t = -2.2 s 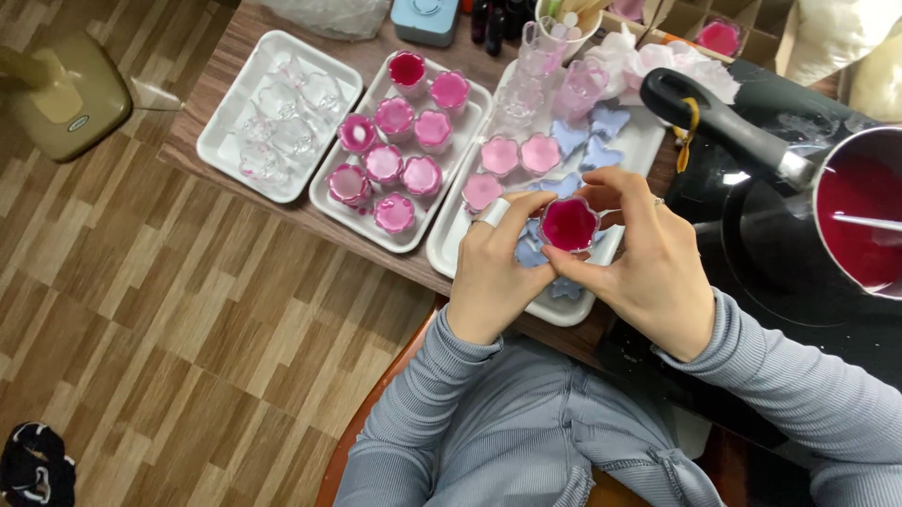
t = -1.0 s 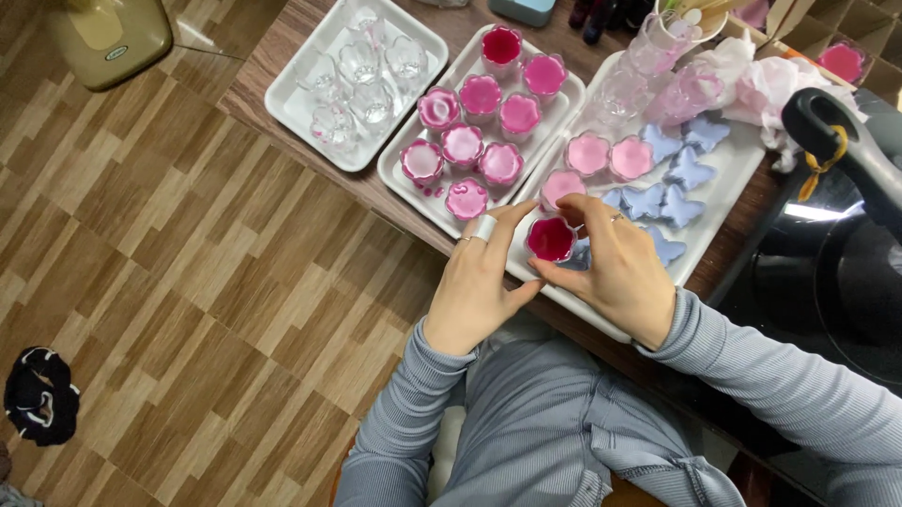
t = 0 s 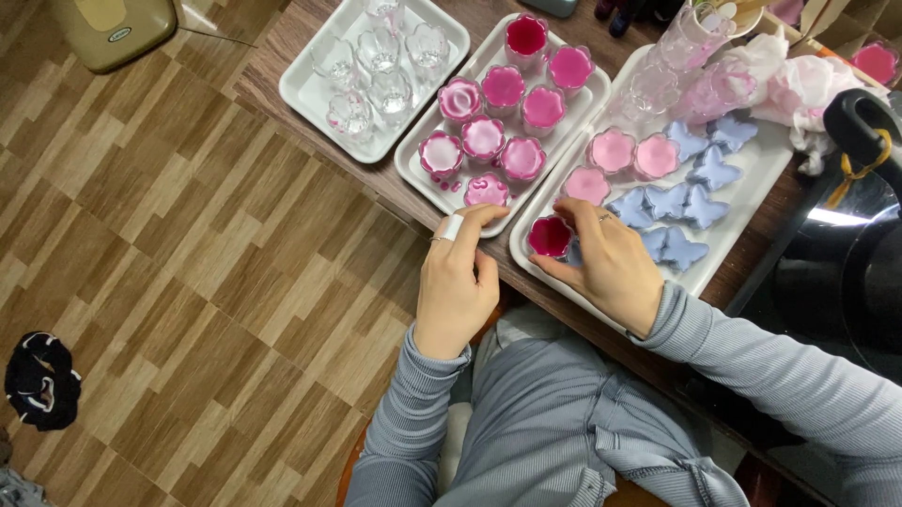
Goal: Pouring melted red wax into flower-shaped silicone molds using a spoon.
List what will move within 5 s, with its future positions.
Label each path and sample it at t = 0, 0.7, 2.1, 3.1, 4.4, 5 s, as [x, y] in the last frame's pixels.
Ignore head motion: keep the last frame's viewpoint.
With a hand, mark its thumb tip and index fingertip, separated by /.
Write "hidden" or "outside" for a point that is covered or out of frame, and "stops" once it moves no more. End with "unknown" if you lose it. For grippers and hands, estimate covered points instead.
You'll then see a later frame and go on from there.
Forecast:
flower-shaped cup of wax: [548, 237] [545, 254] stops
flower-shaped cup of wax: [585, 186] [585, 186] [619, 193] [831, 357] outside outside
left hand: [475, 254]/[498, 206] [510, 228]/[524, 200] [591, 239]/[596, 169] [817, 398]/[840, 325] outside outside
right hand: [537, 258]/[562, 203] [581, 222]/[600, 172] [608, 225]/[633, 139] [828, 402]/outside outside outside

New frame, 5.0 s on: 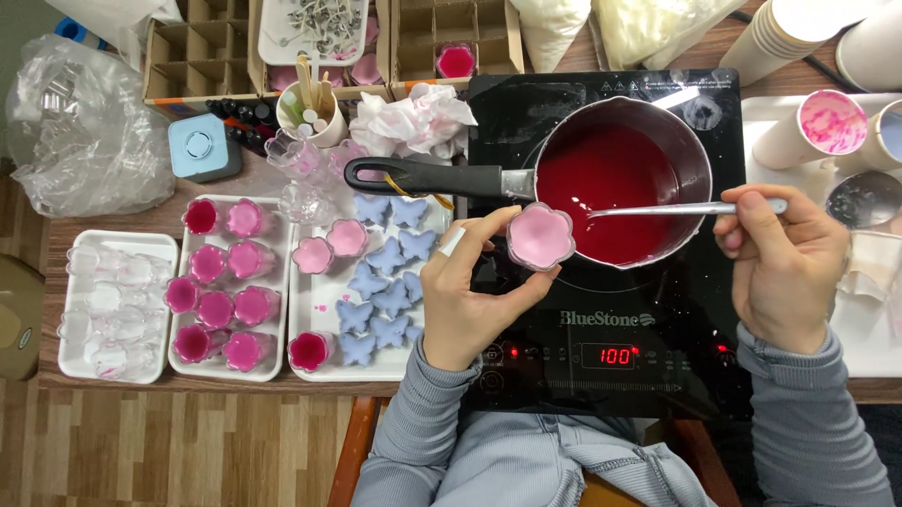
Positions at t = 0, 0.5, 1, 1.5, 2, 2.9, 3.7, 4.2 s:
flower-shaped cup of wax: [540, 237] [546, 234] [594, 205] [596, 198] [592, 198] [556, 194] [557, 194] [604, 185]
long metal spoon: [676, 208] [677, 189] [765, 149] [738, 193] [740, 228] [677, 194] [704, 167] [759, 136]
left hand: [553, 268]/[517, 210] [561, 266]/[521, 205] [601, 245]/[568, 176] [601, 236]/[569, 167] [597, 233]/[564, 167] [570, 229]/[530, 167] [575, 227]/[534, 167] [609, 218]/[580, 156]
right hand: [750, 196]/[734, 202] [801, 191]/[782, 198] outside/[901, 197] outside/[873, 221] outside/[871, 284] [749, 181]/[736, 183] [827, 162]/[807, 174] outside/[890, 177]

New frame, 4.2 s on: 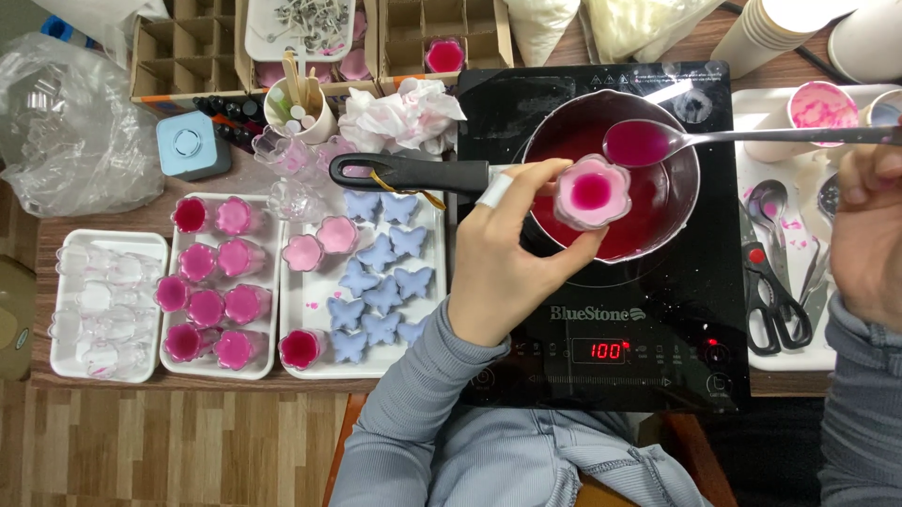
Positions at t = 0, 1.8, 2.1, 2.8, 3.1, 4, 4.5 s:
flower-shaped cup of wax: [592, 193] [568, 188] [563, 188] [558, 193] [558, 194] [575, 188] [584, 184]
long metal spoon: [754, 137] hidden [712, 178] [663, 200] [663, 193] [742, 137] [727, 165]
left hand: [598, 227]/[567, 165] [574, 222]/[540, 164] [569, 224]/[535, 163] [568, 228]/[531, 168] [567, 229]/[531, 168] [583, 221]/[551, 161] [589, 218]/[560, 158]

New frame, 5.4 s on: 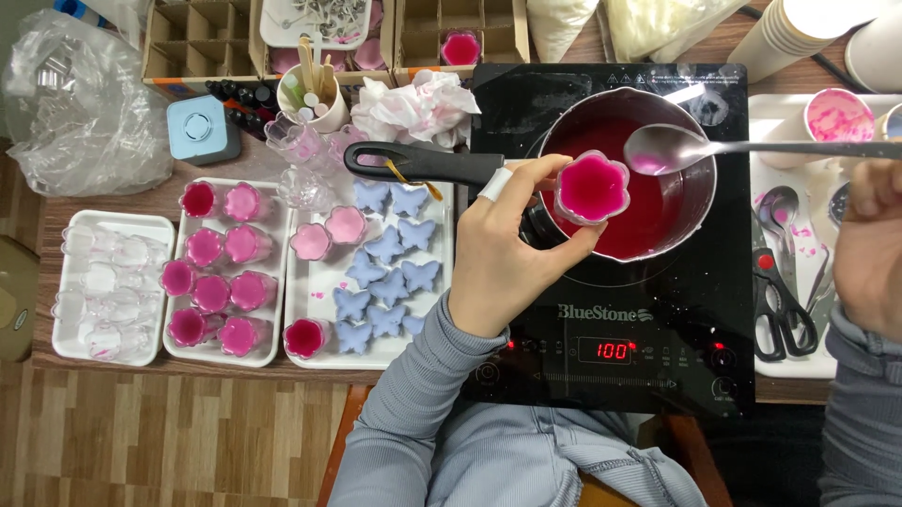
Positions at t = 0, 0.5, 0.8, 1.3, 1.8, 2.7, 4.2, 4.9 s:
flower-shaped cup of wax: [592, 189] [571, 204] [566, 210] [545, 239] [508, 262] [392, 302] [273, 307] [272, 296]
long metal spoon: [730, 170] [721, 171] [705, 173] [678, 198] [678, 198] [678, 198] hidden hidden
left hand: [597, 222]/[570, 162] [580, 239]/[544, 178] [573, 246]/[537, 187] [555, 277]/[514, 216] [519, 303]/[472, 242] [402, 331]/[352, 281] [290, 331]/[235, 296] [241, 339]/[221, 295]

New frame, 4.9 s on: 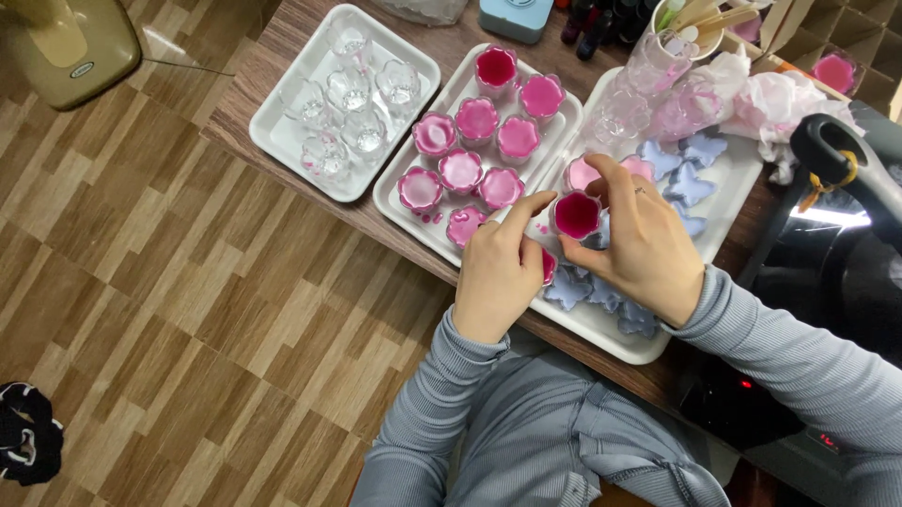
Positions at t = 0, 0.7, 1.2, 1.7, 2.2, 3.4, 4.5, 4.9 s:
flower-shaped cup of wax: [576, 215] [564, 216] [565, 219] [565, 218] [558, 241] stops
flower-shaped cup of wax: [582, 173] [582, 173] [582, 173] [582, 173] [582, 173] [648, 199] outside outside
left hand: [527, 238]/[551, 189] [521, 223]/[541, 189] [520, 224]/[540, 190] [518, 224]/[539, 192] [522, 226]/[544, 192] [612, 250]/[605, 173] outside outside
right hand: [563, 244]/[593, 154] [556, 241]/[574, 169] [560, 242]/[577, 172] [562, 246]/[577, 176] [598, 213]/[610, 146] [637, 232]/[682, 148] outside outside

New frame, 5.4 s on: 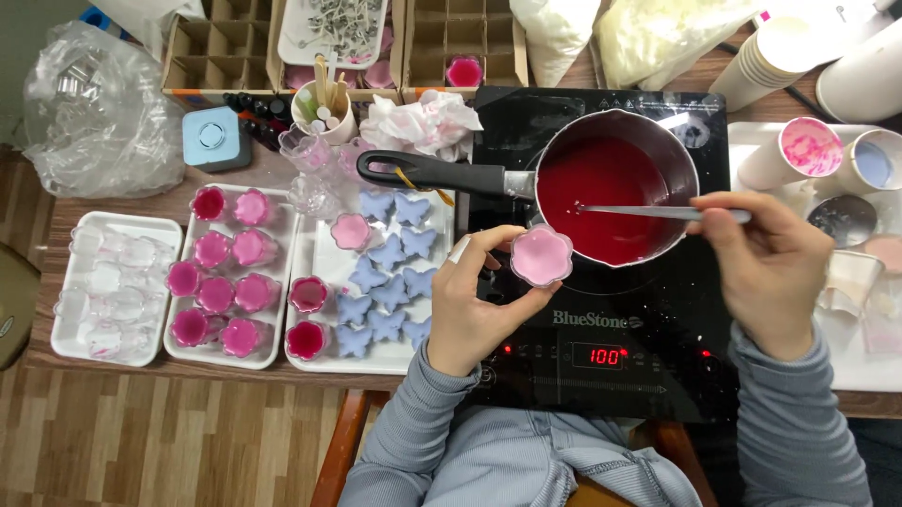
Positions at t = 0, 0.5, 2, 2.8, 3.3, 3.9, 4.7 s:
flower-shaped cup of wax: [541, 256] [550, 253] [573, 227] [569, 227] [556, 224] [552, 225] [589, 215]
long metal spoon: [660, 211] [666, 215] [701, 228] [736, 197] [678, 208] [651, 198] [731, 187]
left hand: [554, 283]/[522, 231] [562, 280]/[531, 228] [582, 260]/[551, 200] [580, 257]/[547, 201] [567, 255]/[535, 200] [566, 257]/[530, 198] [597, 248]/[567, 189]
right hand: [708, 212]/[703, 204] [728, 206]/[713, 209] [855, 249]/[824, 263] [873, 240]/[840, 250] [764, 210]/[748, 217] [755, 204]/[738, 207] [883, 215]/[852, 228]

